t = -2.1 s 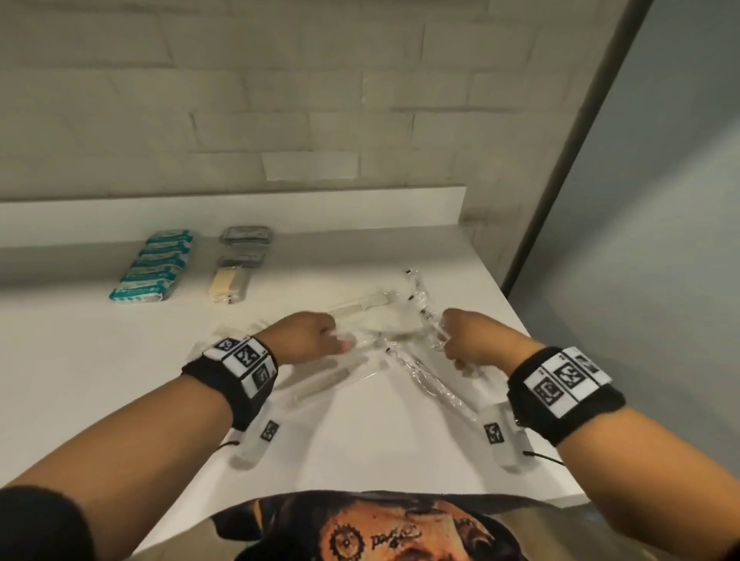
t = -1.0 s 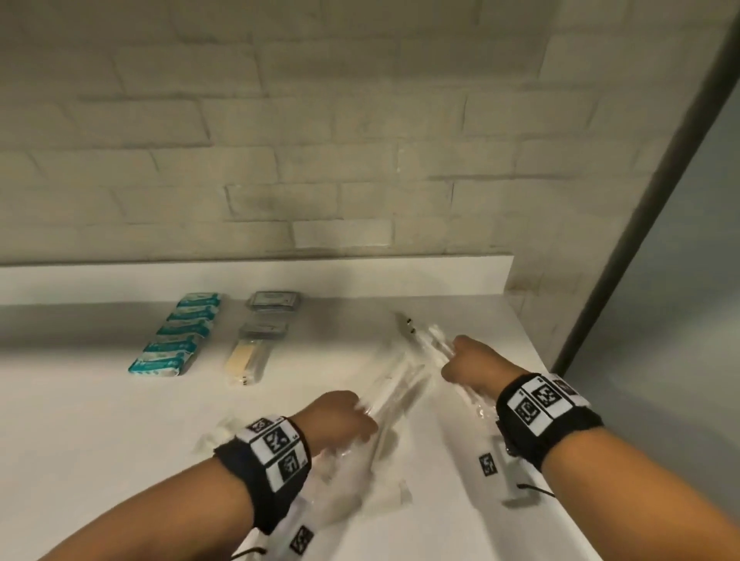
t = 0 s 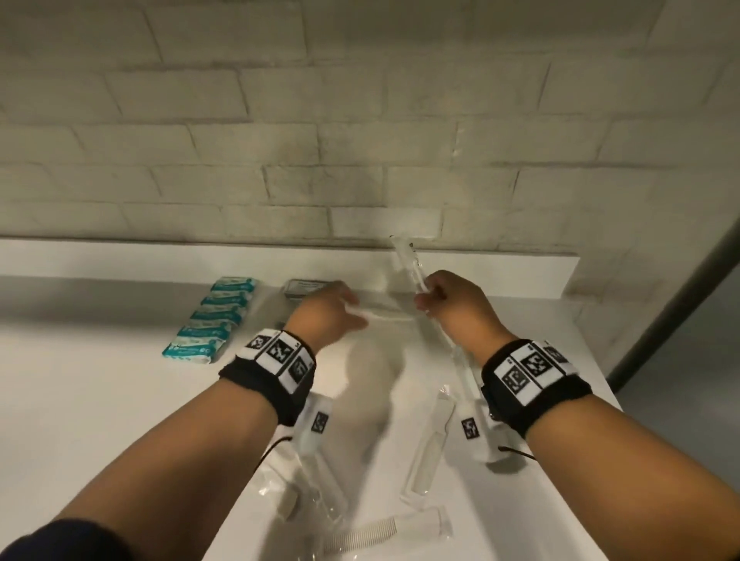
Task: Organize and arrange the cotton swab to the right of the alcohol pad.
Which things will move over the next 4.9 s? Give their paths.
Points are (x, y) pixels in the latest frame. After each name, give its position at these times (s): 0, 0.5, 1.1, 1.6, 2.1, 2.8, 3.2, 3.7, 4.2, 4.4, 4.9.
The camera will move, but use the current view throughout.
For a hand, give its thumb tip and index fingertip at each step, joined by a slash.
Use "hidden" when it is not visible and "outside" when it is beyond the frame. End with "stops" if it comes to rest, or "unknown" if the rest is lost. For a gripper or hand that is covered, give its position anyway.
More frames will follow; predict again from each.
wrapped long cotton swab: (379, 312) (368, 382) (372, 323) (363, 315) stops
wrapped long cotton swab: (416, 278) (413, 362) (389, 333) (383, 313) (376, 315) stops
wrapped long cotton swab: (448, 320) (448, 320) (448, 320) (426, 323) (394, 308) (390, 319) stops
wrapped long cotton swab: hidden (459, 313) (459, 313) (459, 313) (461, 303) (407, 314) (404, 322) stops
wrapped long cotton swab: (493, 334) (493, 334) (493, 334) (493, 334) (493, 334) (493, 334) (496, 347) (424, 330) (419, 322) (417, 324) (423, 327)
left hand: (365, 322)/(355, 305) (369, 379)/(373, 339) (375, 365)/(379, 324) (390, 370)/(387, 353) (407, 382)/(405, 326) (405, 379)/(409, 327) (420, 383)/(425, 340) (412, 380)/(420, 341) (399, 354)/(371, 312) (396, 349)/(372, 309) (303, 438)/(340, 420)
right hand: (417, 296)/(425, 300) (424, 368)/(421, 348) (438, 359)/(433, 344) (440, 331)/(449, 339) (462, 329)/(459, 323) (418, 331)/(420, 329) (502, 371)/(516, 366) (429, 330)/(436, 327) (423, 346)/(420, 335) (426, 336)/(418, 330) (453, 398)/(464, 356)

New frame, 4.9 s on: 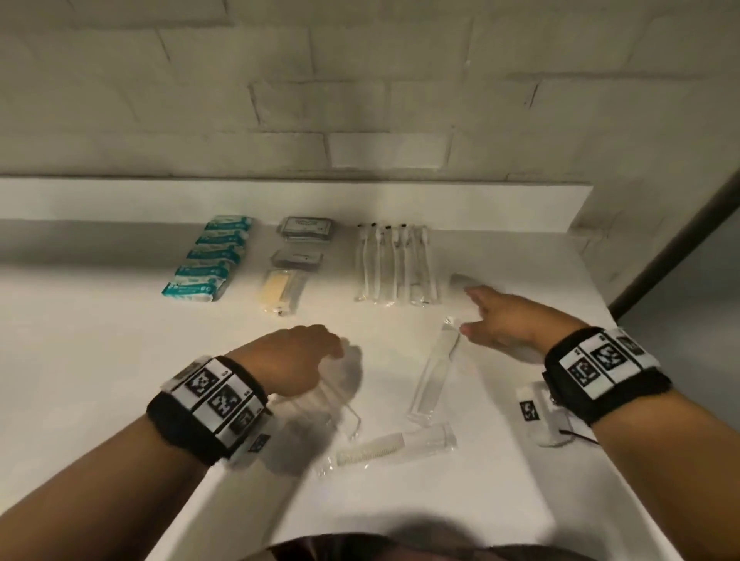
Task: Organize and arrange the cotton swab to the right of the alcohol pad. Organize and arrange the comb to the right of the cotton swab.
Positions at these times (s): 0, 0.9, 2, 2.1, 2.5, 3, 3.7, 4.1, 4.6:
white comb in clear wrapper: (435, 370) (413, 383) hidden hidden (265, 416) (423, 377) (557, 319) (538, 334) (507, 298)
white comb in clear wrapper: (391, 448) (391, 448) (245, 445) (234, 448) (275, 427) (398, 349) (515, 314) (457, 250) (448, 277)
white comb in clear wrapper: (335, 403) (322, 357) (243, 370) (244, 369) (251, 374) (466, 433) stops
left hand: (311, 367)/(347, 351) (302, 393)/(297, 365) (202, 420)/(191, 404) (202, 421)/(192, 403) (189, 423)/(191, 409) (403, 403)/(414, 376) (519, 319)/(527, 318) (487, 302)/(509, 289) (486, 333)/(476, 300)
right hand: (458, 328)/(469, 289) (458, 413)/(449, 400) (265, 461)/(260, 446) (259, 456)/(252, 433) (290, 470)/(298, 442) (473, 380)/(486, 364) (575, 323)/(586, 319) (576, 358)/(535, 326) (516, 335)/(507, 293)

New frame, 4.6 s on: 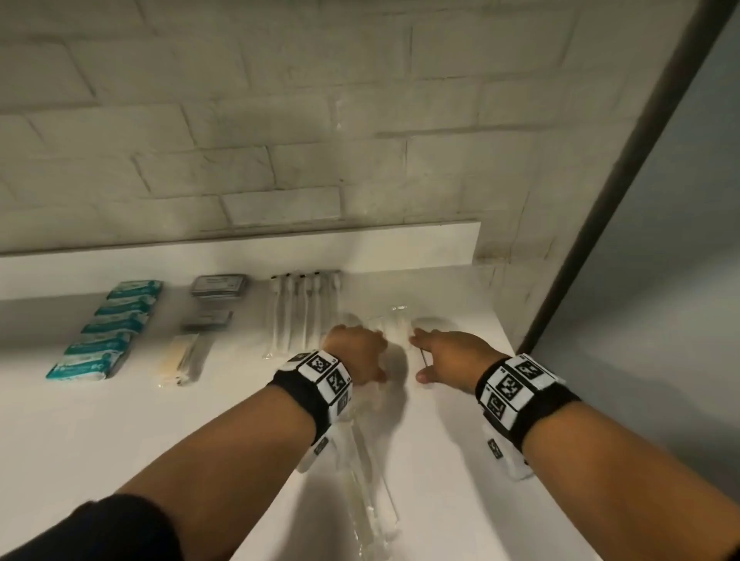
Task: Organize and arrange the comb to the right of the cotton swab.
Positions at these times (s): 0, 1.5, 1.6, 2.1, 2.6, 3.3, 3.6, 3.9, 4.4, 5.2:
white comb in clear wrapper: (407, 338) (400, 318) (400, 318) (400, 318) (400, 304) (399, 299) (399, 299) (399, 299) hidden hidden
white comb in clear wrapper: (372, 480) (418, 411) (420, 392) (430, 313) (427, 322) (426, 312) stops
white comb in clear wrapper: (361, 495) (361, 495) (361, 495) (361, 495) (361, 495) (412, 445) (436, 385) (456, 319) (456, 320) (464, 286)
left hand: (390, 375)/(382, 341) (379, 338)/(381, 310) (379, 339)/(381, 311) (381, 337)/(383, 308) (408, 339)/(398, 310) (407, 338)/(401, 306) (403, 338)/(401, 308) (406, 337)/(401, 304) (440, 324)/(421, 303) (432, 338)/(423, 303)
right hand: (416, 374)/(408, 331) (396, 404)/(402, 383) (405, 377)/(411, 378) (450, 326)/(429, 313) (431, 337)/(424, 310) (386, 433)/(388, 378) (414, 367)/(417, 362) (434, 303)/(447, 306) (459, 332)/(448, 303) (421, 344)/(433, 347)

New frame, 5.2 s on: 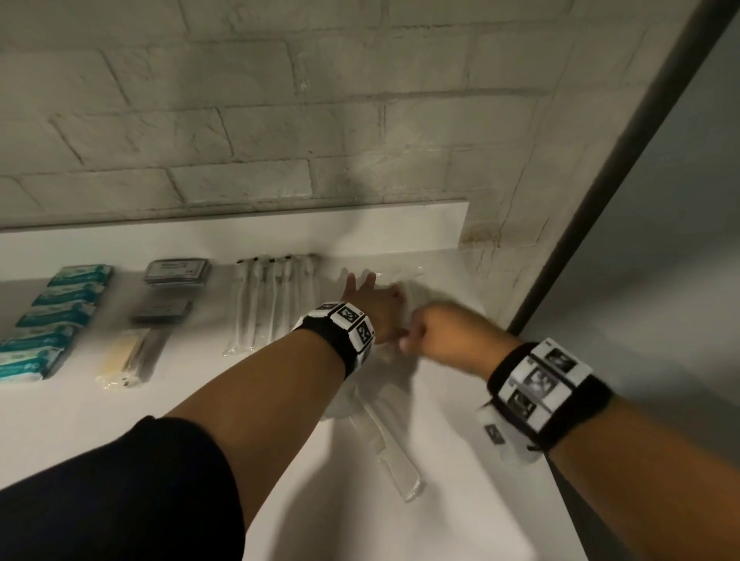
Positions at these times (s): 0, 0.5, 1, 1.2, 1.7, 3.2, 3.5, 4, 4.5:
white comb in clear wrapper: (408, 303) (407, 300) (407, 300) hidden hidden (410, 306) (408, 303) (402, 285) (402, 285)
white comb in clear wrapper: (390, 449) (405, 396) (462, 313) (460, 312) (463, 306) (452, 286) stops
left hand: (411, 332)/(403, 292) (403, 319)/(400, 292) (411, 310)/(403, 290) (439, 322)/(424, 295) (446, 331)/(431, 297) (384, 325)/(379, 293) (384, 322)/(381, 292) (351, 325)/(354, 296) (361, 323)/(370, 288)
right hand: (397, 344)/(411, 345) (432, 413)/(433, 395) (468, 300)/(458, 283) (465, 318)/(459, 295) (470, 324)/(456, 293) (426, 324)/(407, 319) (424, 329)/(407, 321) (400, 342)/(378, 335) (405, 334)/(393, 320)

